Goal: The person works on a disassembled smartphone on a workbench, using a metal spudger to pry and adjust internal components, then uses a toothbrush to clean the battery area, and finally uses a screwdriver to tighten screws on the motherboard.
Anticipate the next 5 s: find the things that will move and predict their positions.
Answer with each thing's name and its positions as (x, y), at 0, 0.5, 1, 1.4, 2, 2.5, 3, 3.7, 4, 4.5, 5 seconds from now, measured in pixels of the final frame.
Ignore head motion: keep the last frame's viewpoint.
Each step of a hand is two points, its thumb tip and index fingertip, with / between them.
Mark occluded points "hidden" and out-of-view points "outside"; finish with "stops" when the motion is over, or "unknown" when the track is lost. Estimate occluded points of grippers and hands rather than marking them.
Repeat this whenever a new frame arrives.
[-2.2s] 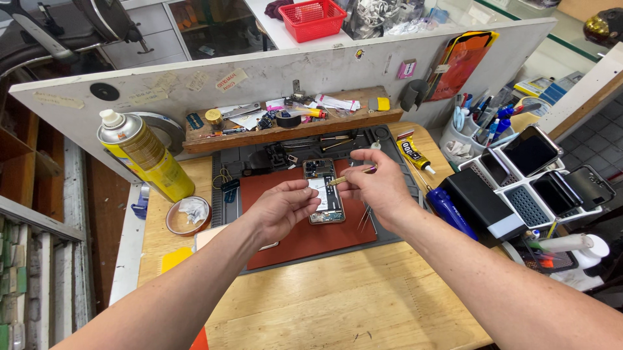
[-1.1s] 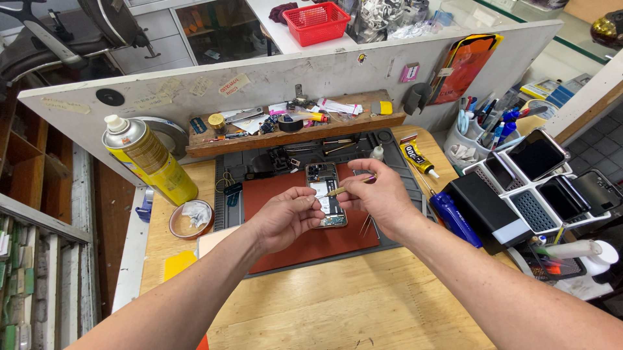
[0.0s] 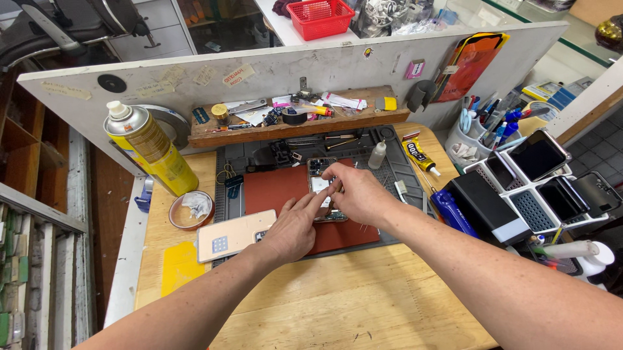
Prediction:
opened smartphone with exposed battery: (323, 190) (323, 190) (323, 190) (323, 190) (323, 190) (323, 190) (323, 190) (323, 190) (323, 190) (327, 184) (324, 203)
small brass screwdriver: (331, 184) (331, 186) (330, 188) hidden hidden hidden (365, 202) (368, 212) (373, 218) (372, 217) hidden
left hand: (302, 228)/(331, 186) (303, 232)/(327, 189) (304, 233)/(326, 193) (317, 224)/(311, 184) (318, 235)/(315, 194) (317, 235)/(315, 193) (322, 213)/(312, 190) (323, 215)/(312, 178) (327, 210)/(311, 187) (350, 206)/(316, 163) (344, 229)/(325, 187)
right hand: (335, 194)/(327, 179) (334, 198)/(328, 183) (334, 200)/(323, 184) (328, 204)/(323, 186) (328, 202)/(320, 191) (332, 199)/(325, 189) (371, 196)/(370, 193) (381, 209)/(377, 208) (381, 205)/(384, 194) (377, 219)/(372, 204) (373, 211)/(374, 200)

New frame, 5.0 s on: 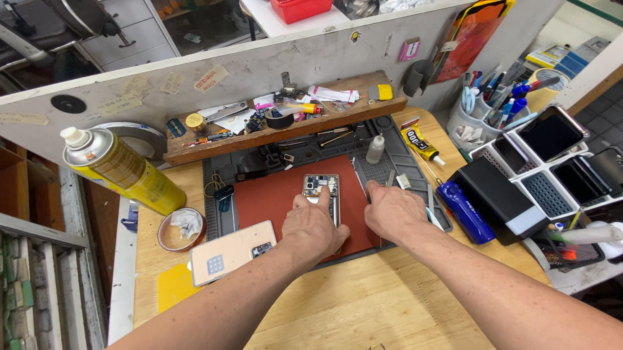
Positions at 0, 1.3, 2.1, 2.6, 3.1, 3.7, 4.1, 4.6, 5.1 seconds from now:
small SIM card tray: hidden hidden hidden hidden (283, 158) (282, 159) (300, 166) (326, 177) (355, 190)
left hand: (347, 230)/(322, 185) (347, 234)/(318, 193) (348, 236)/(322, 197) (333, 209)/(314, 190) (268, 170)/(273, 138) (279, 160)/(284, 151) (276, 163)/(281, 159) (319, 177)/(315, 178) (339, 209)/(294, 170)
right hand: (376, 206)/(375, 194) (348, 223)/(333, 189) (384, 211)/(377, 175) (375, 209)/(377, 172) (366, 214)/(371, 179) (364, 215)/(368, 179) (365, 217)/(368, 182) (336, 175)/(333, 170) (358, 185)/(356, 182)

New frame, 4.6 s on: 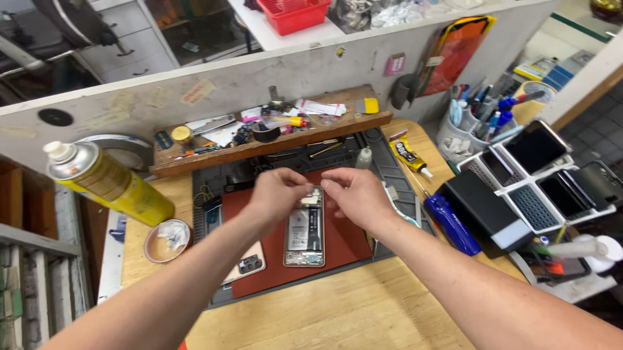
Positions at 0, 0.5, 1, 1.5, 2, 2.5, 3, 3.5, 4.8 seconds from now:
opened smartphone with exposed battery: (305, 227) (309, 226) (323, 202) (312, 190) (300, 187) (300, 188) (301, 192) (299, 192) (297, 195)
small SIM card tray: (317, 188) (346, 201) (348, 159) (337, 152) (341, 164) (326, 162) (327, 168) (337, 162) (326, 171)
left hand: (310, 187)/(306, 188) (330, 220)/(286, 180) (334, 224)/(300, 186) (329, 205)/(295, 173) (275, 171)/(304, 176) (275, 170)/(305, 182) stops
right hand: (326, 185)/(324, 180) (349, 195)/(348, 192) (350, 161)/(352, 155) (344, 150)/(343, 145) (346, 166)/(345, 158) (331, 163)/(330, 158) (331, 166)/(331, 161) (341, 164)/(342, 166) (332, 171)/(332, 167)

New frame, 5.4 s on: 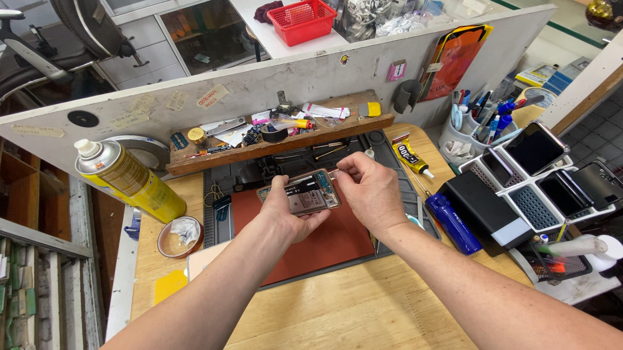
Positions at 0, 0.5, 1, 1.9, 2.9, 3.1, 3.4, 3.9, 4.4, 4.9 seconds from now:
opened smartphone with exposed battery: (302, 193) (303, 192) (303, 193) (299, 203) (319, 218) (321, 225) (319, 224) (319, 224) (314, 220) (312, 215)
left hand: (284, 173)/(310, 189) (287, 172)/(309, 188) (285, 174)/(311, 188) (291, 176)/(303, 201) (301, 217)/(308, 216) (303, 219)/(309, 220) (295, 217)/(292, 213) (295, 220)/(288, 209) (301, 217)/(296, 206) (262, 185)/(249, 180)
right hand: (337, 172)/(339, 169) (336, 175)/(335, 170) (337, 182)/(337, 174) (337, 198)/(332, 200) (347, 231)/(344, 237) (340, 230)/(340, 234) (326, 223)/(321, 198) (319, 224)/(311, 207) (328, 261)/(322, 198) (326, 250)/(336, 196)

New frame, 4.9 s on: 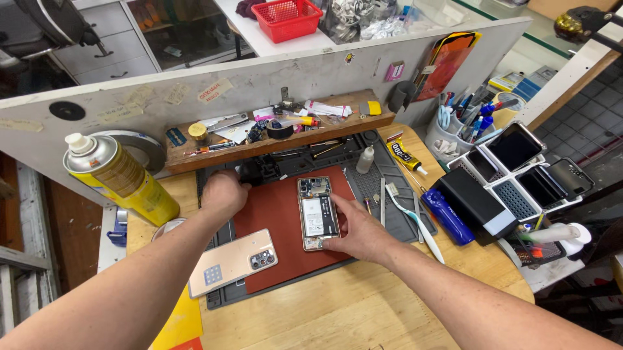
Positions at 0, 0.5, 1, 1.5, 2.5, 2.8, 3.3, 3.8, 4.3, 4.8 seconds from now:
white and teal toothbrush: (415, 220) (415, 220) (400, 176) (261, 185) outside (14, 176) (137, 245) (159, 217) (171, 217) (150, 231)
black phone speaker module: hidden (249, 171) (268, 181) (235, 198) (195, 222) (199, 224) (196, 221) (184, 222) (201, 216) (201, 215)
left hand: (251, 184)/(237, 179) (247, 182)/(242, 182) (270, 187)/(276, 187) (239, 201)/(232, 190) (187, 218)/(198, 218) (193, 215)/(198, 218) (186, 219)/(192, 223) (177, 220)/(182, 221) (195, 216)/(199, 218) (197, 213)/(200, 214)
right hand: (324, 248)/(330, 194) (357, 207)/(363, 187) (401, 194)/(399, 188) (262, 178)/(250, 165) (138, 149)/(120, 130) (141, 150)/(117, 124) (217, 219)/(186, 192) (223, 202)/(199, 180) (232, 204)/(208, 179) (223, 209)/(195, 187)

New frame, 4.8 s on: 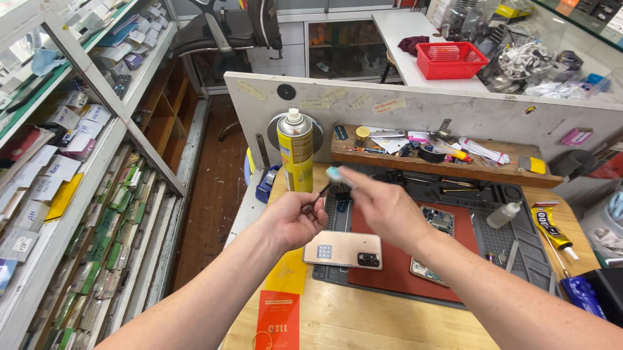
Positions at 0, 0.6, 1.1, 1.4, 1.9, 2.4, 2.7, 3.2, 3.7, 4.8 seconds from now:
white and teal toothbrush: (346, 182) (343, 188) (348, 183) (336, 180) (340, 169) (301, 118) (300, 119) (317, 191) (325, 207) (495, 259)
black phone speaker module: (318, 197) (317, 201) (311, 202) (311, 201) (311, 196) (299, 196) (301, 199) (304, 200) (317, 202) (361, 218)
left hand: (316, 194)/(319, 196) (315, 199)/(315, 201) (311, 193)/(312, 198) (310, 192)/(313, 198) (307, 190)/(311, 195) (294, 188)/(307, 187) (300, 187)/(306, 187) (306, 192)/(308, 196) (314, 208)/(324, 195) (362, 215)/(367, 209)
right hand: (350, 197)/(337, 171) (353, 201)/(341, 179) (357, 197)/(346, 176) (349, 196)/(338, 172) (346, 180)/(337, 155) (312, 124)/(301, 109) (310, 127)/(300, 110) (330, 200)/(311, 176) (334, 215)/(317, 191) (489, 261)/(490, 256)

